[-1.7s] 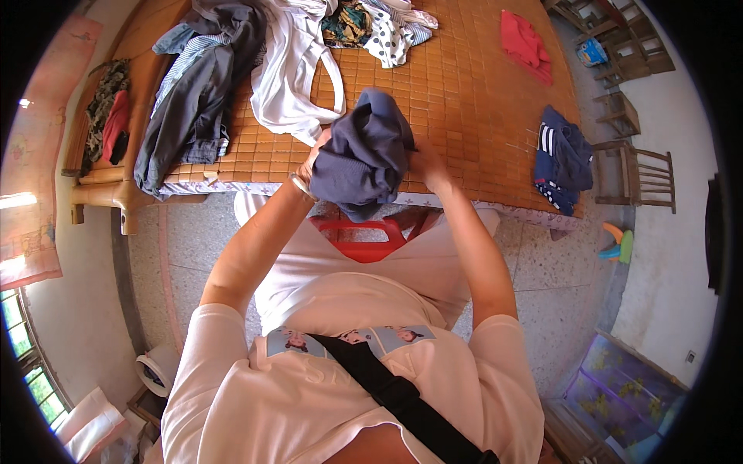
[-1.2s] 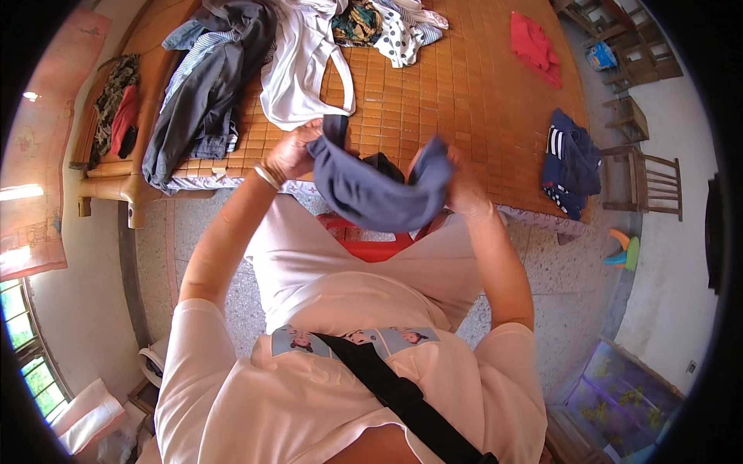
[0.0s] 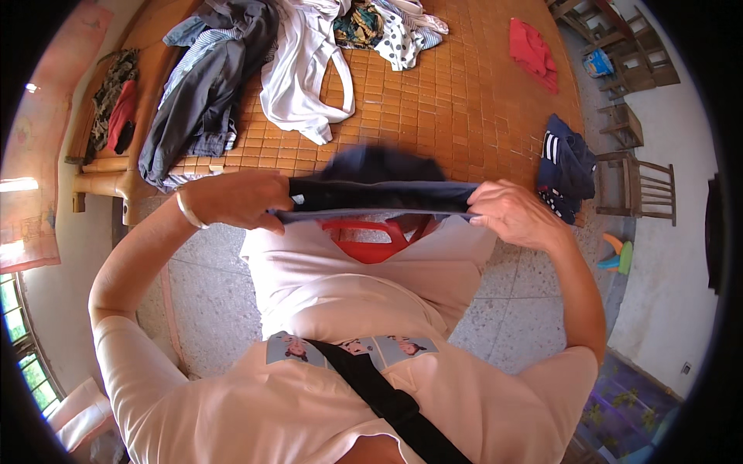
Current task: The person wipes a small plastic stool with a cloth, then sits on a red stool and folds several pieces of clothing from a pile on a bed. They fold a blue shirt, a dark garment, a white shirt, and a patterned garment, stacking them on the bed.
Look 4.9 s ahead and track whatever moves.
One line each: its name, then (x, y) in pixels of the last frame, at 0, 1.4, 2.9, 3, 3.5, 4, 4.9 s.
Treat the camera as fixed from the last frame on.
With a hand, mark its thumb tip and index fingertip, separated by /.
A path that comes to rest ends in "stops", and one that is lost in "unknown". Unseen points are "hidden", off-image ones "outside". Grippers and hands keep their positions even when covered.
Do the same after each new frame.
dark navy shorts: (378, 186) (455, 47) (418, 119) (413, 115) (410, 117) (428, 103) (410, 136)
left hand: (277, 227)/(277, 210) outside (384, 107)/(384, 74) (391, 127)/(395, 92) (391, 162)/(391, 114) (431, 146)/(429, 106) (401, 210)/(418, 181)
right hand: (479, 221)/(484, 218) (563, 66)/(570, 58) (450, 120)/(477, 105) (424, 122)/(453, 97) (403, 146)/(411, 119) (453, 114)/(436, 98) (421, 124)/(437, 100)

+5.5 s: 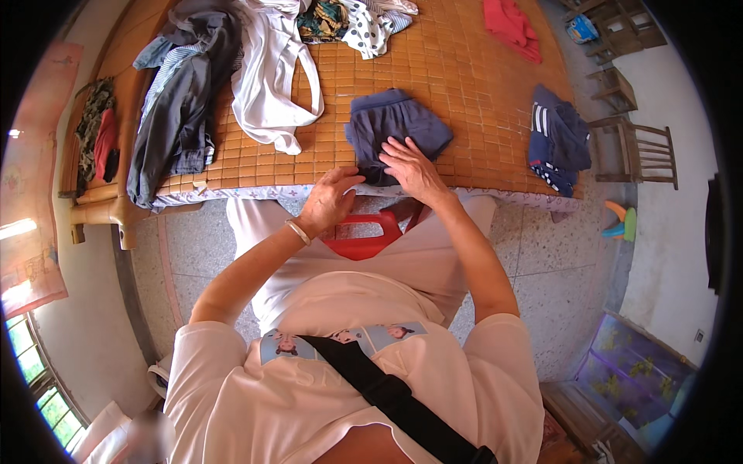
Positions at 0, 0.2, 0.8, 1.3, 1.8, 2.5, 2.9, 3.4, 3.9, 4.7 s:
dark navy shorts: (395, 131) (393, 131) (391, 137) (547, 125) (563, 116) (562, 124) stops
white sleeveless shirt: (271, 79) (271, 79) (271, 79) (271, 79) (271, 79) (271, 79) (265, 66) (319, 120) (343, 155) (351, 97)
left hand: (351, 193)/(362, 178) (352, 194)/(362, 178) (338, 154)/(344, 139) (357, 156)/(359, 128) unknown
right hand: (386, 174)/(381, 154) (391, 163)/(386, 151) (398, 171)/(377, 157) (570, 133)/(560, 136) (555, 110)/(568, 116) (469, 125)/(492, 116) (412, 143)/(425, 117) (355, 167)/(371, 134) (411, 200)/(394, 188) (490, 105)/(489, 98)

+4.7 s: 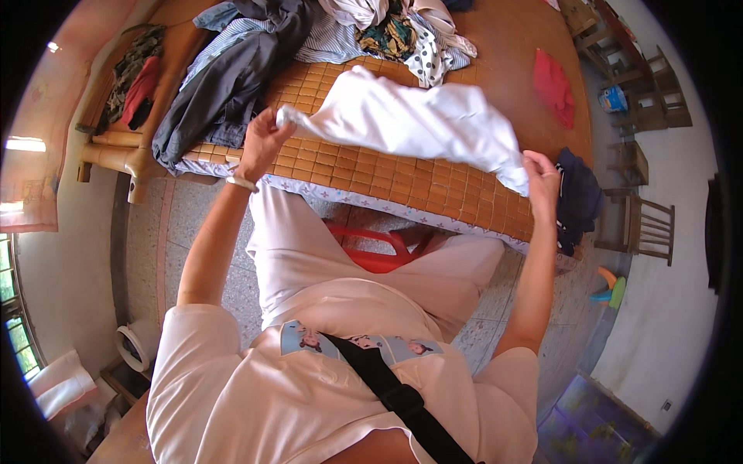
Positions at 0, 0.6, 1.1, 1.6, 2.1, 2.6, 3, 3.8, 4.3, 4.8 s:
white sleeveless shirt: (406, 119) (393, 140) (387, 141) (406, 156) (401, 159) (401, 164) (406, 161) (395, 169) (400, 167) (455, 77)
left hand: (293, 125)/(289, 126) (297, 152)/(300, 151) (282, 152)/(281, 142) (379, 109)/(374, 95) (310, 167)/(306, 163) (354, 142)/(347, 133) (318, 100)/(327, 104) (301, 168)/(304, 160) (283, 146)/(286, 130) outside
right hand: (524, 160)/(525, 153) (456, 150)/(459, 144) (459, 150)/(461, 155) (462, 202)/(462, 209) (470, 201)/(468, 206) (468, 203)/(467, 208) (497, 198)/(494, 203) (492, 205)/(489, 208) (499, 224)/(499, 217) (647, 100)/(642, 92)

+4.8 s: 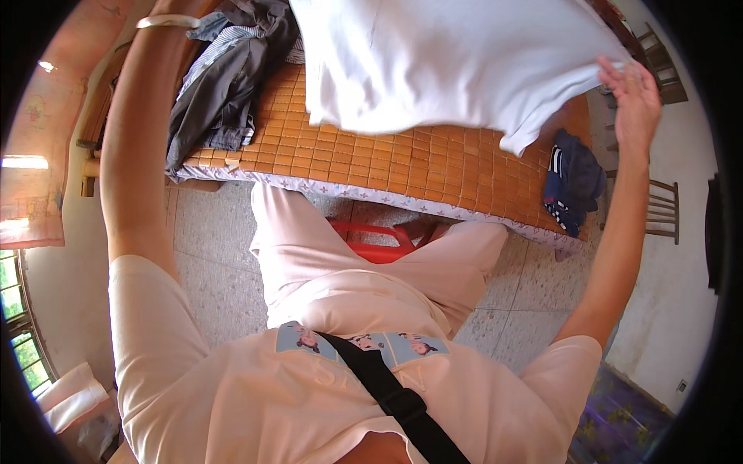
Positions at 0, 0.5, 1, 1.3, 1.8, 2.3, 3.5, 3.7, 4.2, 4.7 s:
white sleeveless shirt: (435, 64) (396, 104) (399, 149) (398, 136) (390, 121) (405, 132) (362, 156) (373, 143) (352, 93) (289, 103)
left hand: outside (268, 156)/(272, 145) (320, 229)/(318, 222) (310, 140)/(311, 139) (305, 92)/(302, 82) (277, 164)/(274, 167) (258, 208)/(257, 201) (256, 178)/(258, 168) (139, 100)/(126, 84) unknown
right hand: (628, 63)/(623, 57) (514, 186)/(513, 184) (511, 212)/(509, 211) (509, 173)/(508, 170) (471, 143)/(473, 141) (485, 161)/(486, 160) (463, 101)/(462, 100) (531, 108)/(528, 100) (552, 120)/(558, 98) (496, 107)/(493, 102)

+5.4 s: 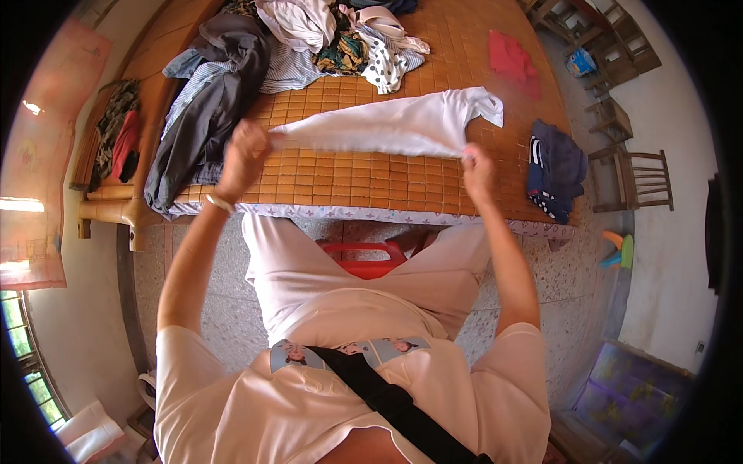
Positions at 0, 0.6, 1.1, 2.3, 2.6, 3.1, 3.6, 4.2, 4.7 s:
white sleeveless shirt: (389, 125) (370, 154) (367, 173) (427, 135) (428, 131) (413, 152) (343, 131) (372, 155) (368, 152)
left hand: (273, 146)/(280, 135) (308, 218)/(308, 204) (273, 203)/(287, 203) (353, 160)/(352, 143) (355, 161)/(370, 141) (333, 160)/(344, 149) (383, 57)/(402, 44) (309, 154)/(308, 135) (335, 184)/(334, 155)
right hand: (468, 155)/(468, 149) (314, 232)/(307, 194) (293, 248)/(288, 238) (409, 182)/(421, 164) (392, 192)/(392, 183) (402, 196)/(394, 189) (426, 155)/(414, 150) (459, 200)/(458, 190) (437, 171)/(437, 162)

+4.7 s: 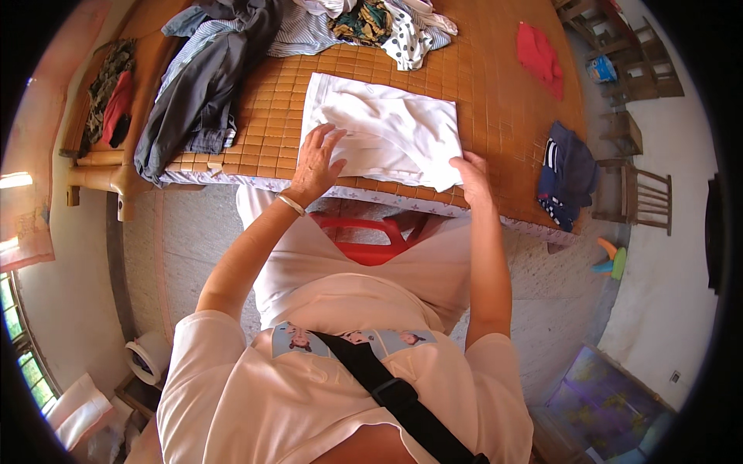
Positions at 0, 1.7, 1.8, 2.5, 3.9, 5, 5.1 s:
white sleeveless shirt: (381, 131) (345, 122) (343, 123) (610, 143) (577, 173) stops
white polka-dot garment: (406, 44) (406, 44) (406, 44) hidden (400, 34) (336, 163) (335, 164)
green and gold patterned garment: (361, 24) (361, 24) (361, 24) (361, 24) (361, 24) (309, 90) (312, 90)
left hand: (341, 161)/(343, 130) (327, 162)/(323, 154) (326, 163)/(326, 157) (325, 172)/(325, 163) (343, 156)/(327, 108) (303, 141)/(306, 133) (320, 132)/(327, 125)
right hand: (450, 159)/(451, 149) (343, 146)/(353, 134) (342, 145)/(353, 133) (611, 154)/(610, 146) (395, 59)/(407, 49) (363, 193)/(366, 190) (351, 205)/(355, 201)

